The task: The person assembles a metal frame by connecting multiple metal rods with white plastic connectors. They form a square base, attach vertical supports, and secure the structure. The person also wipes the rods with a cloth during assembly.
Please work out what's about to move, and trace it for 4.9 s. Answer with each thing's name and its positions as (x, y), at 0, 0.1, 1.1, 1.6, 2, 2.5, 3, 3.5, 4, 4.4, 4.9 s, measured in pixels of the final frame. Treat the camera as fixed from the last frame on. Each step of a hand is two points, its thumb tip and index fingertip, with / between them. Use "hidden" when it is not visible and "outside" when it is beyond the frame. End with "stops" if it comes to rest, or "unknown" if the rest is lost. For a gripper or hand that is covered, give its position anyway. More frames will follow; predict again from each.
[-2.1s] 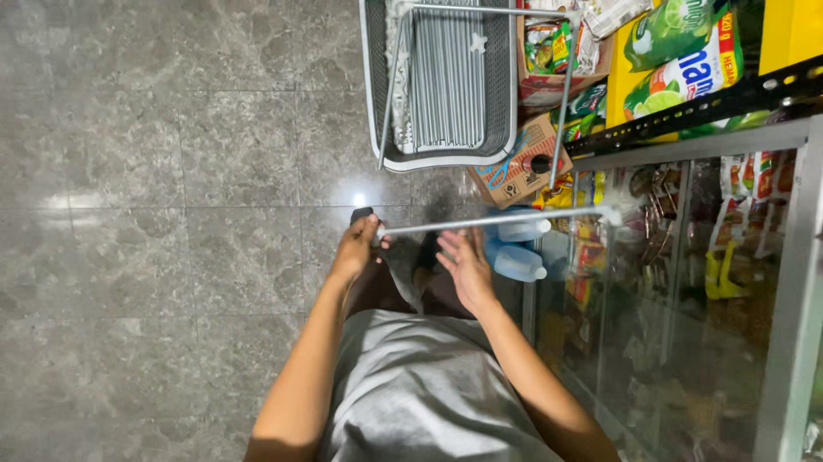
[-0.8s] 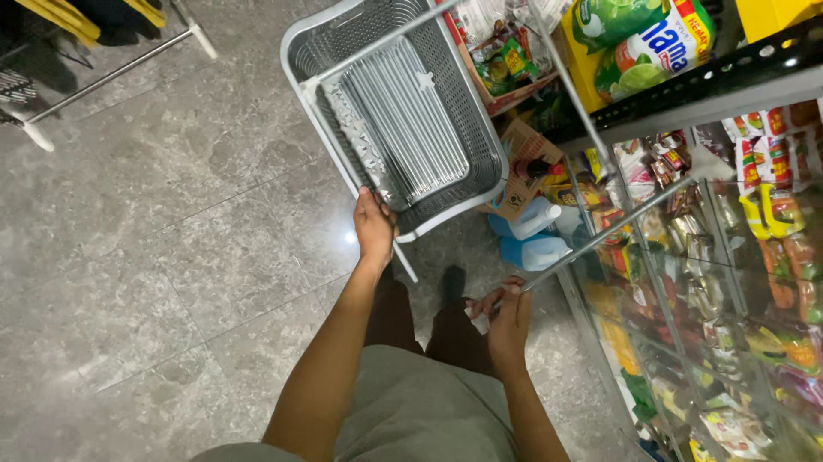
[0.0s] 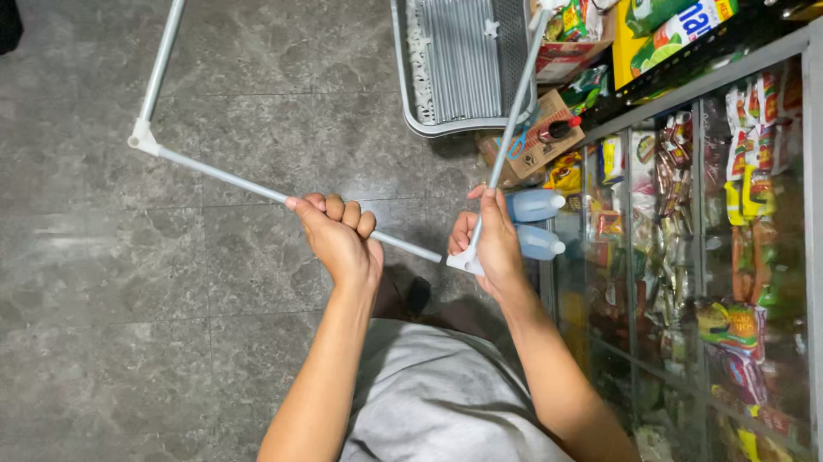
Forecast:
metal rod frame with white corners: (296, 77) (264, 112) (55, 296) (62, 297) (54, 304) (155, 262) (274, 253) (284, 325) (259, 348) (257, 349) (241, 355)
metal rod with two white connectors: (507, 135) (491, 147) (402, 206) (404, 210) (408, 211) (417, 241) (447, 295) (426, 370) (414, 386) (409, 387) (394, 398)
left hand: (287, 199)/(324, 208) (269, 228)/(309, 232) (167, 328)/(221, 322) (167, 329)/(218, 322) (172, 331)/(224, 326) (195, 337)/(241, 339) (269, 337)/(266, 322) (399, 301)/(389, 281) (381, 324)/(368, 312) (365, 341)/(352, 331) (361, 356)/(346, 350)
right hand: (491, 192)/(470, 197) (474, 205)/(457, 213) (392, 278)/(379, 284) (390, 279)/(379, 287) (392, 278)/(379, 286) (434, 254)/(408, 256) (535, 164)/(513, 167) (483, 239)/(458, 242) (451, 287)/(432, 285) (434, 317)/(417, 304) (426, 337)/(412, 321)

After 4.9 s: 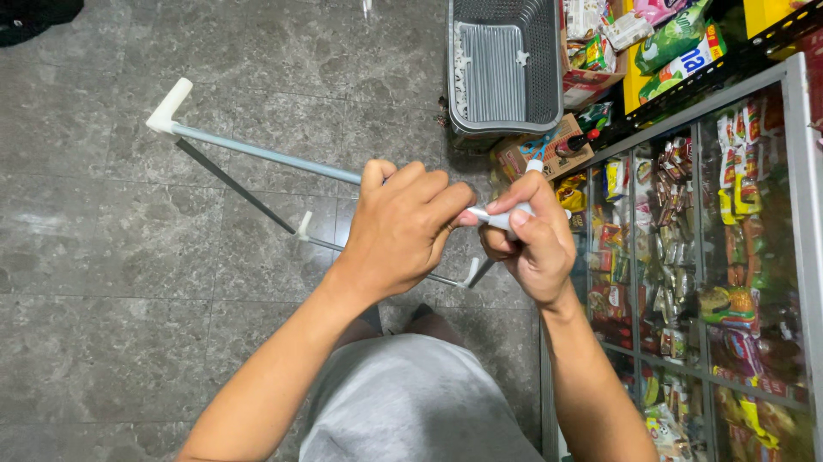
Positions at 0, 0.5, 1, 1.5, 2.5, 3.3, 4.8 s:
metal rod frame with white corners: (360, 218) (361, 233) (382, 272) (387, 265) (396, 177) (384, 177) (355, 242)
metal rod with two white connectors: (490, 263) (490, 274) (517, 277) (518, 269) (510, 181) (493, 181) (423, 223)
left hand: (474, 214)/(462, 207) (490, 224)/(472, 204) (194, 160)/(230, 194) (214, 149)/(236, 207) (262, 238)/(306, 258) (251, 250)/(274, 274) (305, 342)/(302, 328)
right hand: (520, 213)/(502, 209) (523, 207)/(507, 203) (559, 202)/(549, 207) (554, 206)/(544, 211) (502, 245)/(490, 245) (493, 242)/(474, 233) (443, 281)/(438, 286)

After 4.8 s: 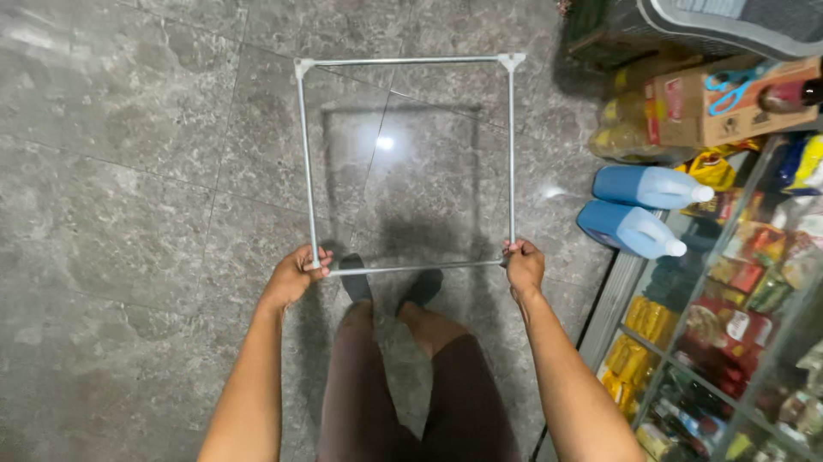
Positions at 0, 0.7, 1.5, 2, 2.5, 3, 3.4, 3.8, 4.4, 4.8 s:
metal rod frame with white corners: (410, 167) (377, 139) (354, 145) stops
metal rod with two white connectors: (512, 160) (441, 129) (429, 129) stops
plain metal rod: hidden hidden hidden hidden hidden hidden outside (794, 12) outside outside
left hand: (325, 273)/(324, 256) (329, 216)/(322, 206) (452, 260)/(431, 223) (609, 110)/(600, 85) (657, 17)/(646, 4) (624, 41)/(619, 29) (666, 34)/(653, 31) (756, 101)/(737, 107) (775, 302)/(766, 312) outside/(821, 450)
right hand: (511, 240)/(503, 245) (449, 191)/(445, 190) (498, 260)/(512, 240) (684, 99)/(683, 103) (623, 28)/(654, 24) (613, 49)/(616, 60) (655, 61)/(647, 67) (743, 124)/(719, 125) outside outside

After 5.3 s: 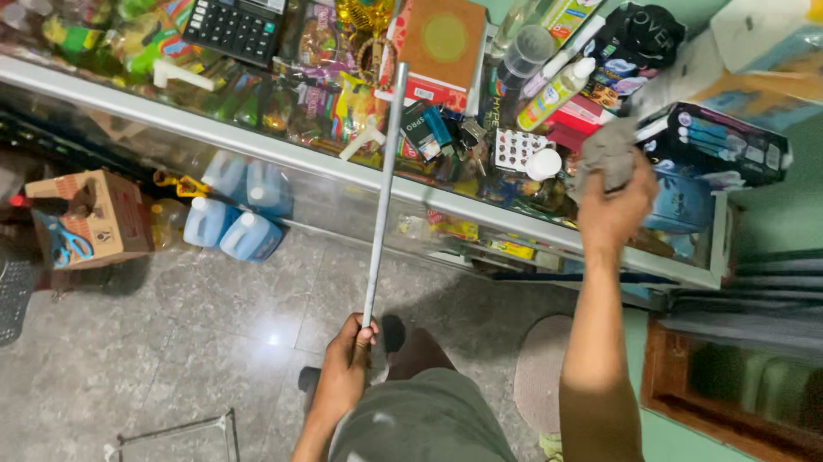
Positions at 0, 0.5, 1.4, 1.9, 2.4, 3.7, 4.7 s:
plain metal rod: (383, 203) (287, 263) outside outside outside outside outside
gray cloth: (607, 157) (339, 356) outside (186, 424) (104, 366) outside (267, 459)
left hand: (371, 328)/(377, 334) (343, 383)/(342, 374) outside outside outside outside (174, 454)/(185, 411)
right hand: (601, 172)/(640, 148) (368, 346)/(369, 301) outside (135, 371)/(152, 374) (64, 346)/(66, 326) outside (245, 414)/(235, 402)

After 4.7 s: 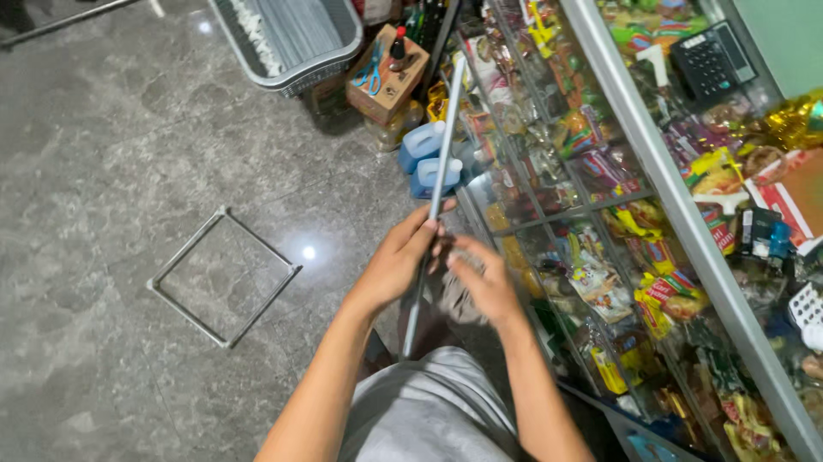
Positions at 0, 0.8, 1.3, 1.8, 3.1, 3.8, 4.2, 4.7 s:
plain metal rod: (435, 208) (667, 54) (668, 22) hidden hidden (656, 64) stops
plain metal rod: hidden hidden hidden hidden (320, 25) (394, 29) (408, 133) (315, 121)
gray cloth: (460, 289) (546, 167) (533, 212) (417, 167) (394, 91) (377, 80) (433, 33) (365, 115)
left hand: (433, 224)/(453, 212) (568, 133)/(567, 112) (573, 120)/(573, 101) (367, 107)/(365, 109) (328, 86)/(333, 90) (384, 150)/(389, 168) (366, 246)/(369, 255) (292, 164)/(287, 184)
right hand: (454, 254)/(446, 242) (575, 128)/(561, 128) (566, 192)/(542, 183) (425, 130)/(415, 140) (409, 73)/(399, 77) (395, 47)/(384, 67) outside/(443, 10) (389, 127)/(362, 87)

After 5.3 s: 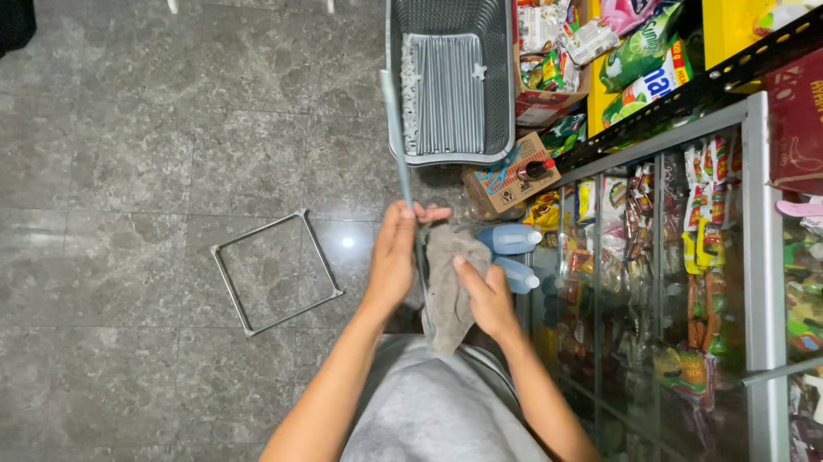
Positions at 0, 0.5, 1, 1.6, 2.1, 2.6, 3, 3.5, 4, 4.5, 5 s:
plain metal rod: (406, 193) (531, 211) (525, 295) (782, 323) outside outside outside hidden hidden hidden hidden
plain metal rod: hidden hidden hidden hidden hidden hidden hidden hidden hidden (491, 86) (548, 164)
gray cloth: (450, 282) (501, 214) (719, 276) (583, 384) (675, 378) (616, 386) (579, 367) (495, 212) (475, 202) (530, 172) (503, 219)
left hand: (407, 206)/(426, 213) (485, 262)/(477, 249) (467, 312)/(446, 329) (764, 323)/(774, 321) (783, 351)/(816, 320) (788, 356)/(814, 319) (688, 272)/(694, 256) (449, 174)/(443, 172) (441, 157)/(435, 154) (475, 149)/(471, 150) (512, 256)/(498, 249)
right hand: (466, 256)/(453, 247) (514, 211)/(496, 215) (807, 285)/(753, 255) (607, 377)/(601, 369) (711, 362)/(699, 354) (658, 384)/(648, 374) (599, 339)/(578, 328) (501, 184)/(498, 184) (488, 181)/(485, 186) (563, 153)/(535, 148) (511, 218)/(509, 212)

